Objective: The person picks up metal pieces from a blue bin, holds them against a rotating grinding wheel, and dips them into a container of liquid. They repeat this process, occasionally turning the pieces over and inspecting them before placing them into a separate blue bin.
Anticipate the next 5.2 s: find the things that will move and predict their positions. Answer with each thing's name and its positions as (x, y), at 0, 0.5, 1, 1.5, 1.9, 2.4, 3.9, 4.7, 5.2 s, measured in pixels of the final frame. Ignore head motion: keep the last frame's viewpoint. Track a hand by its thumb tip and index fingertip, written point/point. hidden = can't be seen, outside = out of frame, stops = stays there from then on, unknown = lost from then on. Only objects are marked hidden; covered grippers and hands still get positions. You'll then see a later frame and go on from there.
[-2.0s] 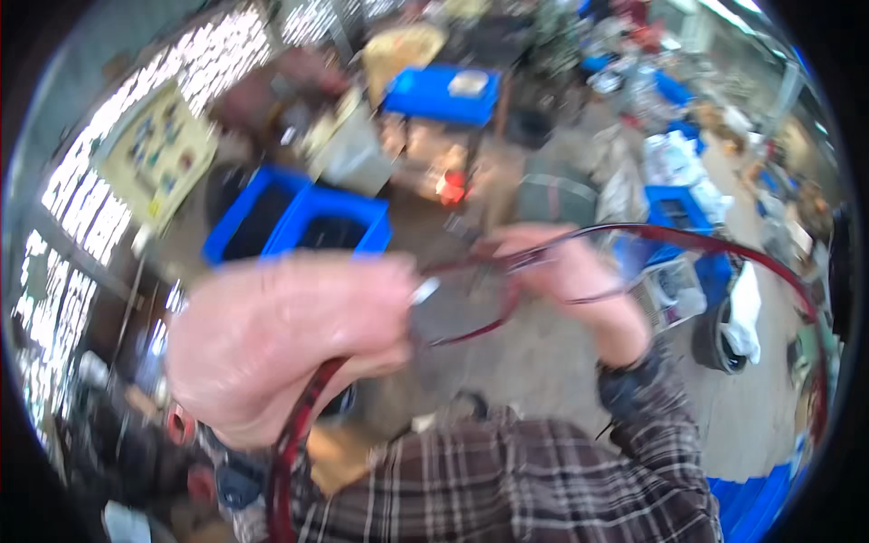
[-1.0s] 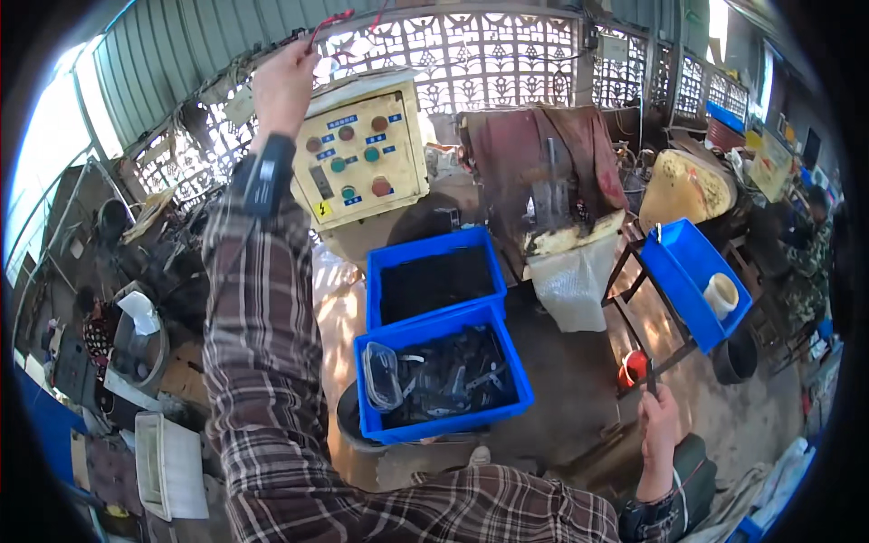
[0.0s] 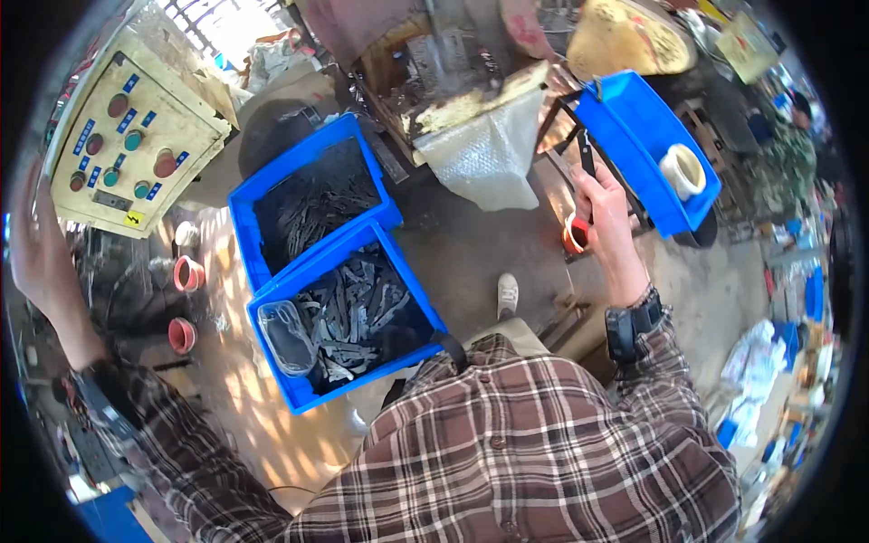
dark flat metal piece: (587, 156) (565, 34) outside outside outside outside outside (537, 20) (585, 145)
metal clamp fixture with lever handle: (441, 58) (441, 58) (441, 58) (470, 60) (472, 64) (468, 51) (493, 52) (501, 63) (519, 94)
right hand: (573, 170)/(574, 176) (551, 42)/(548, 45) outside outside outside outside outside (542, 32)/(539, 28) (586, 152)/(579, 139)

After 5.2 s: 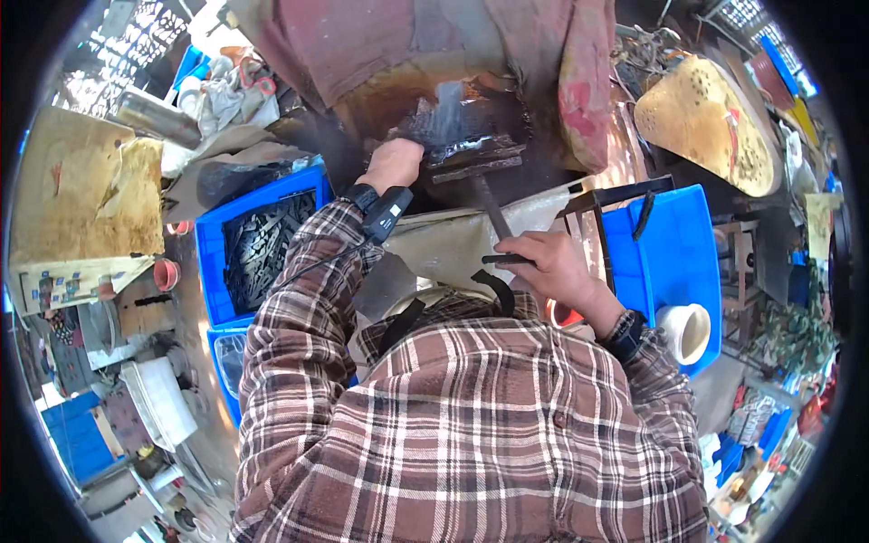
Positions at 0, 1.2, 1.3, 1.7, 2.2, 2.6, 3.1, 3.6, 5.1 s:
dark flat metal piece: (509, 259) (605, 147) (604, 146) (599, 144) (612, 148) (609, 145) (595, 140) (554, 163) (535, 207)
dark flat metal piece: (455, 148) (585, 140) (584, 139) (584, 137) (599, 137) (599, 135) (585, 131) (546, 166) (528, 210)
left hand: (412, 159)/(414, 160) (533, 173)/(558, 145) (532, 174)/(561, 146) (525, 194)/(558, 154) (539, 197)/(570, 162) (540, 198)/(570, 162) (534, 196)/(563, 164) (284, 243)/(285, 239) (257, 276)/(255, 273)
right hand: (507, 268)/(504, 251) (610, 141)/(584, 116) (607, 143)/(584, 118) (594, 145)/(577, 114) (605, 144)/(592, 119) (602, 142)/(590, 119) (594, 136)/(575, 116) (549, 170)/(536, 158) (539, 217)/(517, 206)

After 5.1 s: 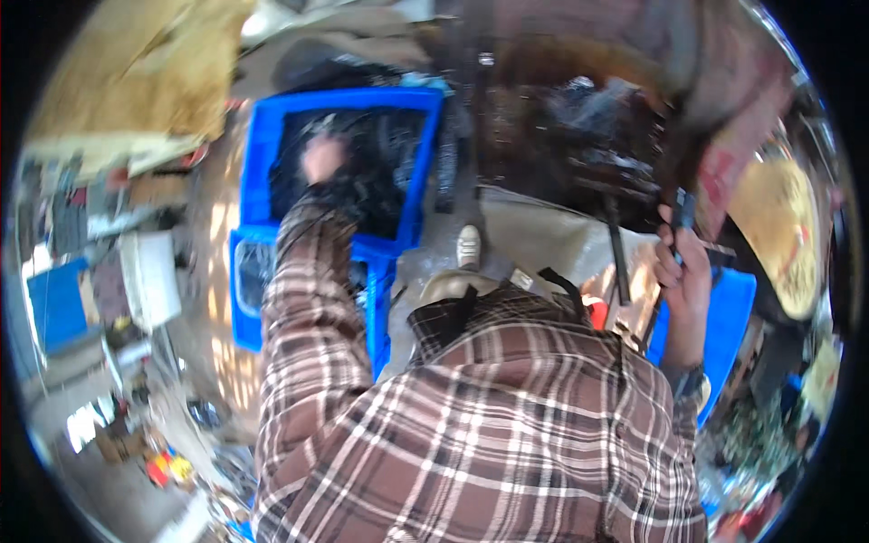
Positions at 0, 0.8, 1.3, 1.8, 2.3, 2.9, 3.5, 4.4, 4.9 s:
dark flat metal piece: (683, 220) (604, 283) (602, 282) (601, 288) (673, 64) (662, 22) (697, 69) (718, 82) (714, 85)
dark flat metal piece: (676, 219) (605, 278) (602, 277) (645, 176) (670, 64) (659, 22) (684, 65) (697, 83) (699, 96)
dark flat metal piece: hidden (551, 102) (571, 132) (582, 144) hidden hidden hidden hidden hidden
metal clamp fixture with lever handle: (611, 176) (604, 173) (606, 170) (608, 169) (614, 119) (612, 103) (663, 139) stops
left hand: (342, 152)/(339, 149) (536, 109)/(541, 98) (543, 124)/(569, 125) (540, 130)/(566, 130) (435, 135)/(446, 119) (439, 149)/(451, 136) (662, 44)/(677, 49) (676, 64)/(694, 65) (676, 55)/(692, 55)
right hand: (685, 231)/(665, 209) (589, 293)/(592, 259) (591, 293)/(593, 264) (599, 289)/(601, 267) (656, 67)/(657, 55) (645, 23)/(644, 18) (692, 86)/(674, 65) (720, 99)/(696, 88) (724, 95)/(697, 85)

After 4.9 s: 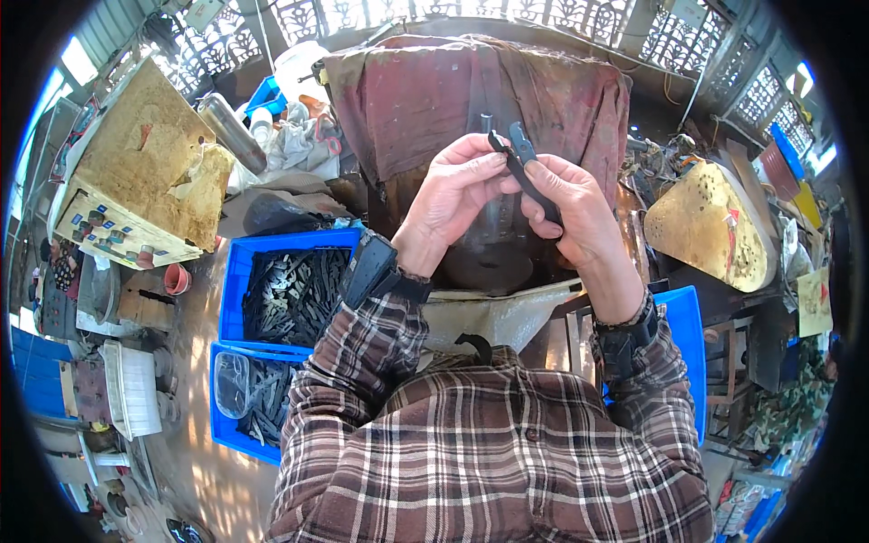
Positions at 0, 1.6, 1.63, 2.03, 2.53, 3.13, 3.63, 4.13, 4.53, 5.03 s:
dark flat metal piece: (528, 157) (518, 166) (518, 166) (517, 167) (516, 169) (516, 173) (514, 180) (503, 184) (495, 195) (502, 199)
dark flat metal piece: (519, 174) (511, 183) (511, 184) (510, 185) (508, 187) (507, 185) (499, 185) (488, 189) (477, 197) (483, 202)
left hand: (493, 152)/(506, 144) (475, 156)/(492, 153) (475, 156)/(492, 153) (474, 159)/(490, 151) (471, 161)/(487, 155) (474, 166)/(489, 161) (474, 171)/(487, 162) (464, 179)/(475, 168) (457, 191)/(469, 180) (435, 206)/(450, 196)
right hand: (535, 161)/(518, 165) (527, 171)/(506, 179) (527, 171)/(506, 179) (528, 171)/(508, 178) (524, 173)/(506, 182) (519, 186)/(506, 187) (508, 198)/(502, 187) (500, 199)/(492, 191) (494, 220)/(483, 199) (502, 220)/(493, 208)

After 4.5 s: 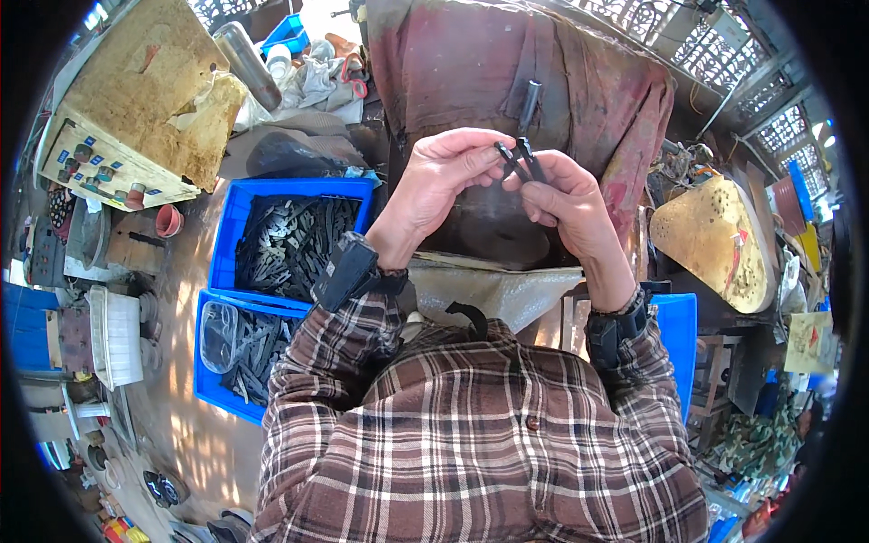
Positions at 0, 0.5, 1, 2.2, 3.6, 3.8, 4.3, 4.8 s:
dark flat metal piece: (532, 163) (536, 168) (586, 242) (599, 235) (539, 77) (544, 78) (554, 94) (552, 71)
dark flat metal piece: (513, 162) (516, 168) (576, 243) (586, 233) (535, 78) (540, 79) (550, 95) (548, 72)
metal clamp fixture with lever handle: (502, 197) (502, 197) (502, 197) (502, 197) (507, 174) (511, 174) (516, 181) (519, 173)
left hand: (493, 151)/(507, 142) (467, 164)/(482, 156) (418, 312)/(418, 312) (442, 370)/(437, 365) (429, 196)/(437, 195) (443, 202)/(450, 201) (445, 200)/(450, 200) (451, 204)/(454, 202)
right hand: (528, 188)/(519, 164) (533, 190)/(524, 175) (580, 253)/(576, 258) (589, 246)/(586, 241) (529, 81)/(541, 79) (530, 81)/(544, 79) (540, 96)/(550, 93) (537, 75)/(549, 76)

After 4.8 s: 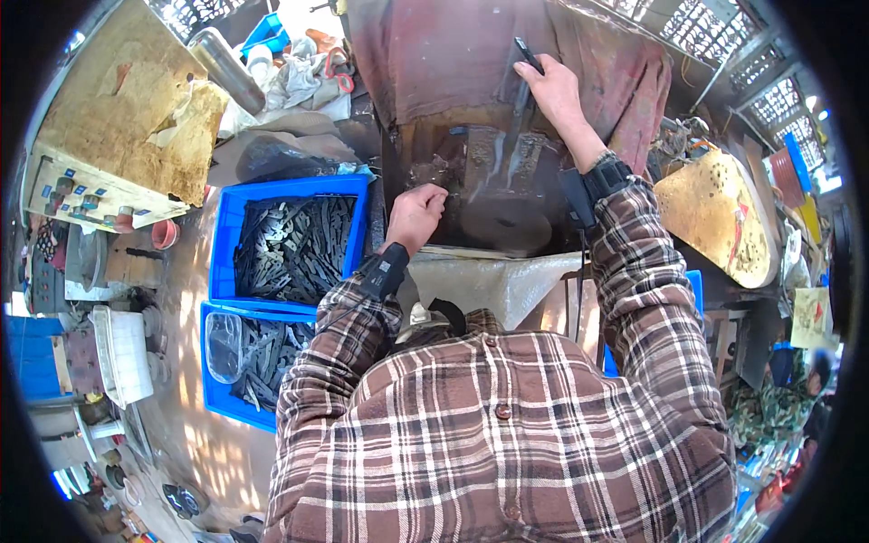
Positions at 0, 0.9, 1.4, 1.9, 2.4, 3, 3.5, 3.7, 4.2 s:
dark flat metal piece: (531, 57) (532, 282) (549, 277) (591, 208) (592, 212) (560, 212) (554, 249) (542, 261) (554, 248)
dark flat metal piece: (527, 58) (528, 283) (546, 278) (587, 202) (587, 202) (556, 205) (550, 249) (538, 261) (550, 248)
dark flat metal piece: hidden (476, 182) (481, 166) (580, 198) (593, 222) (564, 218) (478, 178) (476, 174) (490, 175)
metal clamp fixture with lever handle: (506, 162) (508, 200) (498, 209) stops
left hand: (440, 197)/(443, 195) (445, 187)/(446, 179) (456, 187)/(447, 188) (537, 220)/(554, 198) (543, 227)/(553, 211) (552, 195)/(557, 196) (484, 169)/(493, 165) (478, 184)/(488, 165) (482, 184)/(491, 166)
right hand: (516, 63)/(529, 62) (517, 286)/(527, 268) (537, 283)/(535, 269) (586, 211)/(582, 191) (581, 216)/(578, 197) (554, 225)/(548, 205) (544, 262)/(537, 251) (536, 274)/(527, 261) (545, 264)/(542, 244)

